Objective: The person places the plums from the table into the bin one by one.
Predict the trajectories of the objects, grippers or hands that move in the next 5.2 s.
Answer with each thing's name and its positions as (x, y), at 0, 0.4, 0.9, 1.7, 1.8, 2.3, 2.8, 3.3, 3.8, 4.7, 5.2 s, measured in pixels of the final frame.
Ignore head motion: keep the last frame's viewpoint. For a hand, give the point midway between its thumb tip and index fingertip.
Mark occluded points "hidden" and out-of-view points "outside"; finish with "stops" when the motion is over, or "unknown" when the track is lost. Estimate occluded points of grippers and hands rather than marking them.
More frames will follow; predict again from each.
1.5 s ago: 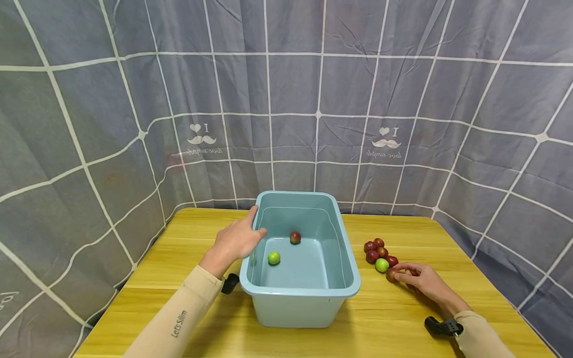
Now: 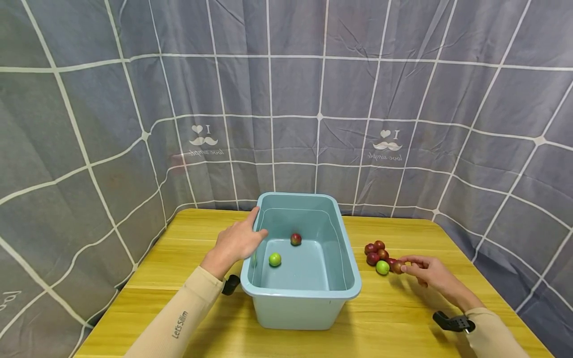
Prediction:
reddish-brown plum: (398, 267) (395, 255) (388, 239) (365, 224) (362, 223) (344, 213) (324, 208) (306, 210) (293, 212) (289, 228) (285, 248)
right hand: (398, 265) (395, 253) (389, 239) (365, 223) (362, 221) (343, 212) (322, 206) (302, 210) (289, 212) (283, 228) (289, 221)

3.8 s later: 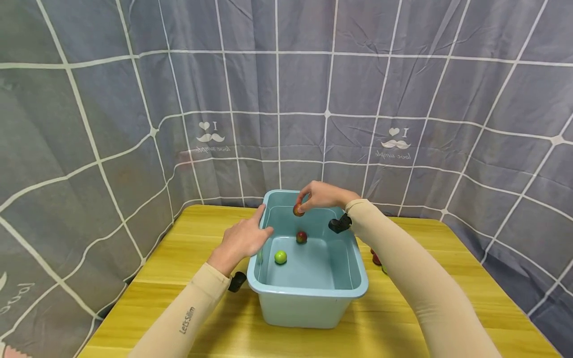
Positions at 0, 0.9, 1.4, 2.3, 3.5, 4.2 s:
reddish-brown plum: (299, 210) (295, 226) (291, 246) stops
right hand: (295, 211) (289, 226) (296, 219) (338, 222) (379, 232) (389, 243)

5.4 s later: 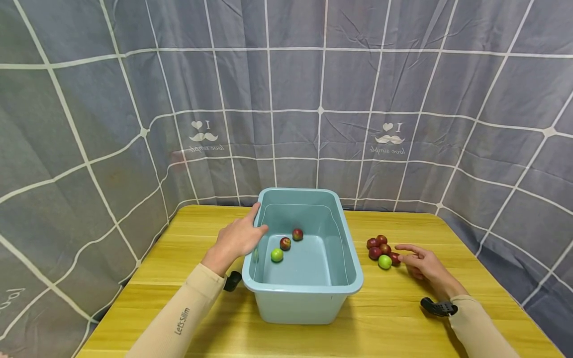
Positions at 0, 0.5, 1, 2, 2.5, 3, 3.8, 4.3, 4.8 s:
dark red plum: (395, 259) (395, 259) (395, 259) (395, 258) (396, 259) (397, 257) (398, 256) (397, 251) (390, 238)
right hand: (395, 253) (394, 254) (394, 256) (394, 256) (395, 257) (396, 256) (398, 254) (397, 249) (390, 237)

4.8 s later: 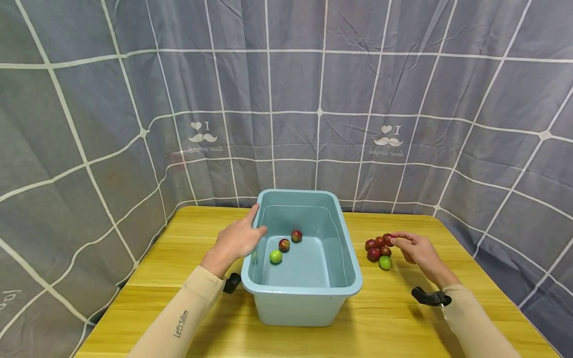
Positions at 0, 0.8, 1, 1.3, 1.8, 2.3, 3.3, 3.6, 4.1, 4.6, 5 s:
dark red plum: (389, 240) (371, 221) (367, 216) (359, 208) (342, 199) (326, 194) (299, 206) (298, 214) (306, 226) (315, 232) (301, 255)
right hand: (389, 238) (371, 220) (366, 216) (357, 208) (338, 199) (320, 194) (293, 207) (291, 215) (304, 225) (310, 229) (306, 230)

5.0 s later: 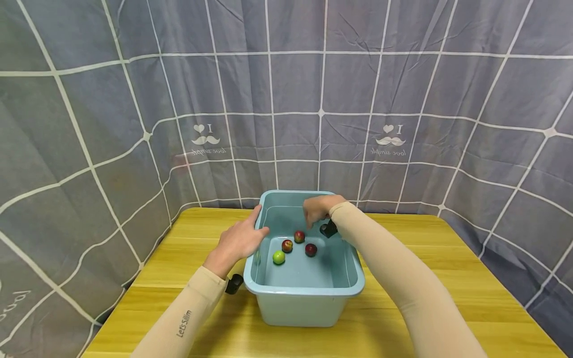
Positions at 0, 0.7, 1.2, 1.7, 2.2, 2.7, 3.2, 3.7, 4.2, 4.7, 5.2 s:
right hand: (308, 230) (310, 218) (322, 219) (340, 220) (358, 222) (371, 230) (378, 242) (384, 250) (386, 257) stops

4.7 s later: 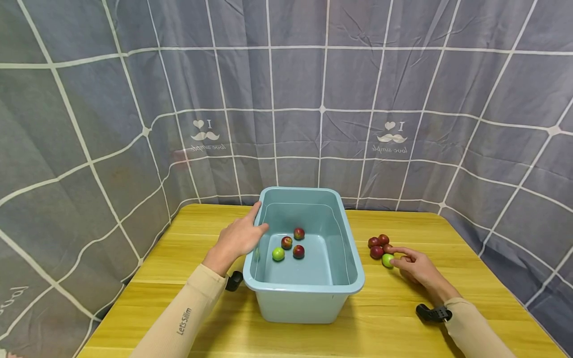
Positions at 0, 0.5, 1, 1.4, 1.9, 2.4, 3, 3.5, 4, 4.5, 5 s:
green plum: (388, 261) (387, 260) (388, 261) (389, 261) (389, 260) (389, 259) (383, 247) (378, 238) (370, 225) (362, 212) (345, 198)
right hand: (387, 257) (386, 258) (386, 260) (386, 260) (388, 259) (388, 258) (379, 246) (375, 237) (369, 225) (360, 212) (342, 198)

